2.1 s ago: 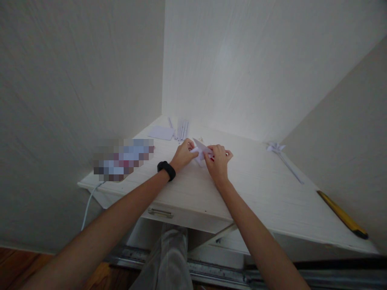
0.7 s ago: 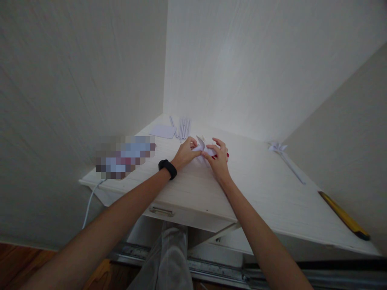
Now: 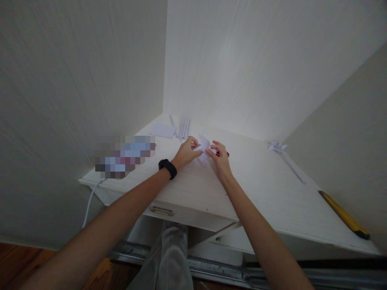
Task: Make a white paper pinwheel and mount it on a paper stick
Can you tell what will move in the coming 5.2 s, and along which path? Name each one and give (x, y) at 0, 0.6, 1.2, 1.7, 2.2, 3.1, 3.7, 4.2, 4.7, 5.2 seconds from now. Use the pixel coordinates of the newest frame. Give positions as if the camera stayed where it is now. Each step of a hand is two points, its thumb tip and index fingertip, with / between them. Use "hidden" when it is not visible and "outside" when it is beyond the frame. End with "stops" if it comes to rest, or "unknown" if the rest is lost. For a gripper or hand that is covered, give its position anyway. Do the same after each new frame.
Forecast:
right hand: (207, 149)/(208, 148) (215, 147)/(215, 145) (210, 150)/(208, 150) (209, 151)/(206, 150) (207, 151)/(205, 151) (206, 153)/(201, 147) (212, 149)/(212, 145) (208, 149)/(209, 148) stops

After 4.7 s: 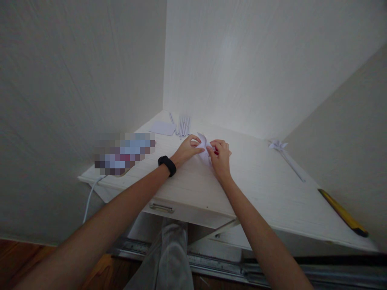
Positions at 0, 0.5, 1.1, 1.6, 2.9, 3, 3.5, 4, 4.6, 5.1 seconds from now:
white paper pinwheel head: (204, 148) (204, 148) (195, 142) (194, 141) (199, 144) stops
left hand: (205, 150)/(199, 143) (205, 151)/(199, 142) (193, 142)/(188, 136) (192, 141)/(187, 136) (198, 144)/(196, 142) (198, 144)/(196, 143) (196, 144)/(197, 139) stops
right hand: (209, 146)/(208, 146) (209, 146)/(208, 147) (219, 145)/(216, 145) (216, 140)/(215, 142) (204, 142)/(204, 143) (205, 142)/(205, 144) (202, 144)/(202, 147) stops

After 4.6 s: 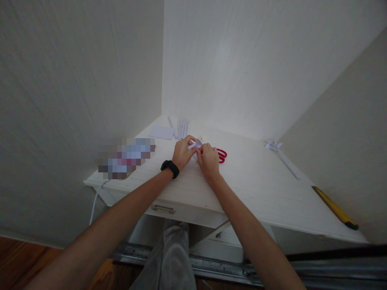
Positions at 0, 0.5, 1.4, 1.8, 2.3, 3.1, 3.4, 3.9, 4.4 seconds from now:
left hand: (195, 149)/(197, 143) (195, 148)/(197, 142) (193, 147)/(193, 140) (193, 146)/(190, 139) (195, 147)/(193, 140) stops
right hand: (198, 149)/(198, 152) (199, 148)/(199, 151) (198, 148)/(198, 152) (206, 146)/(203, 145) (202, 146)/(201, 149) (197, 149)/(197, 152) stops

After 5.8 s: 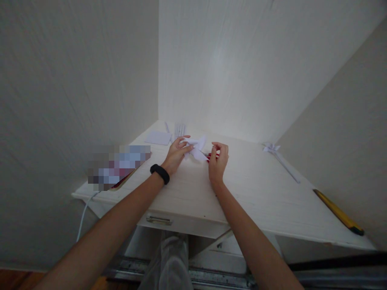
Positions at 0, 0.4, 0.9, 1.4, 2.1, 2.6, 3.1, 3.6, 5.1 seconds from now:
white paper pinwheel head: (196, 148) (199, 151) (200, 153) (204, 151) (201, 152) (197, 147) stops
left hand: (195, 147)/(190, 138) (197, 151)/(195, 141) (198, 151)/(198, 143) (189, 141)/(190, 140) (200, 151)/(202, 149) (198, 151)/(197, 148) stops
right hand: (215, 148)/(212, 145) (201, 152)/(199, 150) (200, 153)/(199, 149) (204, 153)/(204, 146) (202, 153)/(202, 150) (203, 149)/(202, 146) (203, 149)/(200, 147) (203, 149)/(201, 147) (208, 147)/(202, 146)

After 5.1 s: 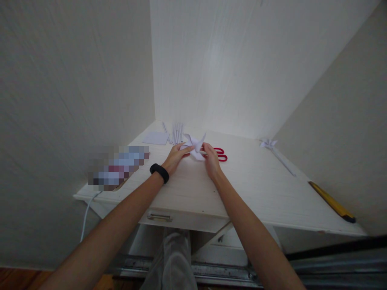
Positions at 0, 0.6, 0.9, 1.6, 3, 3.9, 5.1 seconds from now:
white rolled paper stick: hidden hidden hidden hidden (175, 136) (186, 154) (178, 160)
left hand: (195, 147)/(195, 145) (192, 144)/(194, 146) (184, 137)/(192, 147) (168, 142)/(170, 135) (175, 145)/(173, 147) (177, 159)/(179, 158) (179, 128)/(182, 126)
right hand: (205, 145)/(199, 144) (196, 151)/(194, 150) (199, 150)/(197, 148) (207, 152)/(205, 153) (207, 150)/(205, 151) (215, 143)/(211, 137) (202, 144)/(198, 148)

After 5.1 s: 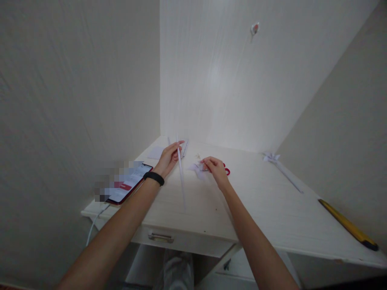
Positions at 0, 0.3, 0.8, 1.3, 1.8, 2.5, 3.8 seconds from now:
white paper pinwheel head: (199, 168) (199, 168) (197, 167) (198, 162) (206, 146) stops
white rolled paper stick: (181, 176) (174, 176) (171, 180) (170, 177) (173, 181) (172, 184) (180, 190)
left hand: (182, 145)/(185, 143) (182, 146)/(186, 145) (187, 149)/(190, 150) (192, 152)/(191, 152) (195, 154)/(192, 155) (196, 155)/(194, 156) (197, 157)/(198, 158)
right hand: (204, 160)/(200, 164) (207, 162)/(204, 162) (202, 162)/(202, 164) (205, 158)/(203, 161) (208, 147)/(209, 151) stops

